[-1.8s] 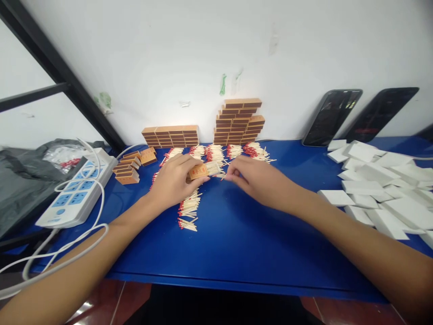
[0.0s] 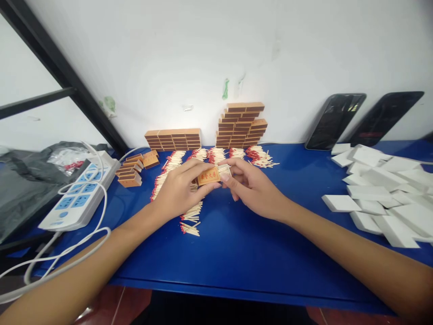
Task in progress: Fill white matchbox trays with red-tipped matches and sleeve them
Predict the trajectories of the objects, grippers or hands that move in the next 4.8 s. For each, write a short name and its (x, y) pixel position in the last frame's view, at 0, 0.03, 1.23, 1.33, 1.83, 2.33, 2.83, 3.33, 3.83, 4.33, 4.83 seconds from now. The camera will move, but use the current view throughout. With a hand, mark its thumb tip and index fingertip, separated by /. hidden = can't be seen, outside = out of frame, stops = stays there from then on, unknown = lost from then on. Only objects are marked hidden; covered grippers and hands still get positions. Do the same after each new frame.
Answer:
orange matchbox sleeve: (208, 176) (208, 176) (202, 163) (197, 154) (210, 138) (210, 141) (211, 142) hidden hidden hidden hidden
left hand: (219, 186)/(218, 170) (220, 187)/(218, 170) (211, 172)/(206, 155) (205, 163)/(201, 148) (205, 140)/(209, 137) (206, 144)/(206, 143) (203, 143)/(208, 148) (207, 143)/(210, 148) (207, 144)/(210, 150) (204, 146)/(212, 150) (205, 149)/(214, 152)
right hand: (222, 174)/(219, 173) (221, 174)/(220, 174) (224, 174)/(222, 155) (223, 174)/(219, 163) (224, 179)/(218, 182) (222, 182)/(217, 185) (223, 181)/(218, 185) (223, 181)/(218, 185) (223, 181)/(219, 186) stops

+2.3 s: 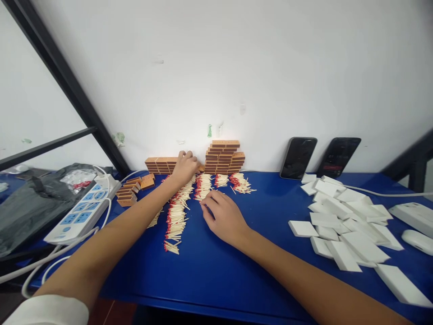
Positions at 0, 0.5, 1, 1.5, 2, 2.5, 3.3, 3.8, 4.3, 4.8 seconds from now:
white matchbox tray: (303, 228) (303, 228) (303, 228) (303, 228) (303, 228) (303, 228) (303, 228) (303, 228) (303, 228) (221, 195)
left hand: (198, 170)/(198, 169) (195, 169)/(199, 174) (199, 170)/(201, 174) (198, 171)/(202, 176) (196, 172)/(203, 176) (196, 174)/(204, 178) (177, 176)/(184, 178) (181, 185)/(184, 194) (190, 192)/(191, 200) (203, 198)/(204, 186)
right hand: (205, 205)/(201, 208) (206, 205)/(202, 208) (206, 205)/(202, 208) (206, 205)/(203, 209) (206, 206)/(203, 210) (205, 207)/(203, 211) (227, 183)/(226, 186) (265, 169)/(270, 173) unknown

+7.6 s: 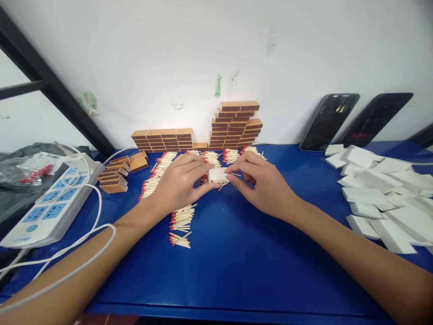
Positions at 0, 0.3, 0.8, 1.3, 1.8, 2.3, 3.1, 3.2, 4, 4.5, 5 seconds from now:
white matchbox tray: (218, 175) (211, 168) (212, 172) (212, 171) (212, 173) (219, 181) (211, 169) (210, 168) (212, 170) (218, 180) (218, 179)
red-tipped match: hidden hidden hidden (230, 177) (231, 179) (221, 182) hidden hidden hidden hidden hidden
left hand: (220, 187)/(216, 170) (213, 178)/(209, 163) (213, 180)/(209, 165) (215, 180)/(210, 167) (213, 180)/(210, 168) (221, 192)/(217, 175) (213, 177)/(207, 162) (213, 177)/(207, 163) (215, 178)/(208, 164) (220, 190)/(215, 173) (220, 188)/(215, 172)
right hand: (232, 175)/(228, 176) (239, 174)/(240, 174) (233, 180)/(233, 182) (238, 177)/(241, 181) (239, 176)/(242, 180) (230, 181)/(231, 184) (232, 183)/(231, 185) (234, 179)/(226, 179) (236, 179)/(239, 182) (232, 176)/(235, 182) (231, 181)/(229, 183)

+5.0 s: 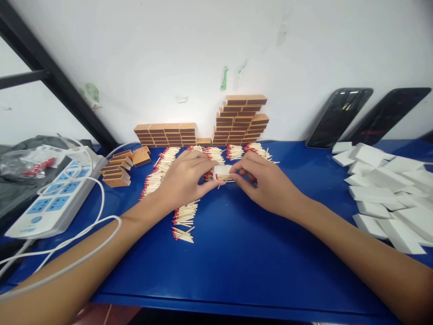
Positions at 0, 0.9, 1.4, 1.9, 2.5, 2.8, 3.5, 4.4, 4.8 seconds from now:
white matchbox tray: (223, 172) (216, 165) (217, 168) (224, 176) (223, 173) (213, 158) (217, 165) (214, 157) (214, 157)
left hand: (224, 183)/(219, 166) (219, 174)/(211, 161) (219, 175)/(212, 162) (229, 188)/(224, 171) (230, 186)/(222, 168) (217, 165)/(207, 153) (220, 175)/(210, 160) (216, 165)/(206, 154) (216, 164)/(206, 153)
right hand: (235, 175)/(233, 178) (238, 175)/(240, 179) (236, 182)/(239, 188) (233, 176)/(234, 179) (233, 174)/(231, 177) (230, 181)/(222, 177) (233, 176)/(235, 178) (224, 188)/(222, 185) (221, 182)/(223, 184)

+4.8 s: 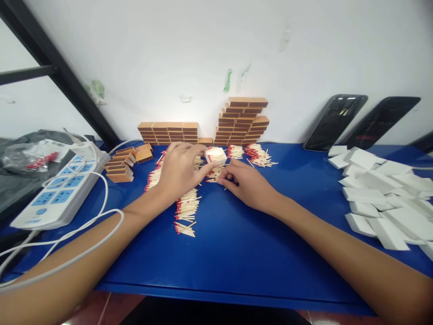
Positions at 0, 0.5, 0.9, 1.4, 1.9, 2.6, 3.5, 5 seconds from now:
white matchbox tray: (215, 155) (218, 166) (228, 175) (217, 165) (215, 159) (216, 161) (217, 162) (223, 165)
red-tipped match: hidden hidden hidden hidden hidden hidden (233, 176) (228, 167)
left hand: (217, 162)/(207, 152) (220, 176)/(211, 161) (230, 187)/(222, 170) (221, 173)/(211, 159) (218, 167)/(208, 155) (220, 171)/(209, 157) (218, 171)/(209, 158) (225, 178)/(216, 162)
right hand: (221, 180)/(222, 182) (230, 175)/(235, 182) (235, 171)/(238, 173) (236, 177)/(227, 173) (234, 181)/(221, 184) (237, 180)/(240, 180) (240, 175)/(243, 179) (236, 171)/(236, 172)

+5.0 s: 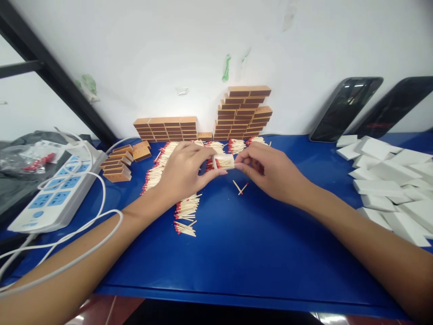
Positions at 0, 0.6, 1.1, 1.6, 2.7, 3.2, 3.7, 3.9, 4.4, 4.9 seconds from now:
white matchbox tray: (224, 162) (220, 159) (221, 165) (223, 173) stops
red-tipped match: (243, 189) (243, 189) (243, 189) (243, 189) (230, 185) hidden hidden hidden hidden hidden
left hand: (226, 174)/(216, 159) (222, 170)/(211, 156) (223, 174)/(213, 160) (224, 182)/(215, 167) stops
right hand: (237, 167)/(237, 168) (236, 187)/(242, 190) (241, 182)/(233, 185) (239, 182)/(244, 186) (234, 184)/(244, 187) stops

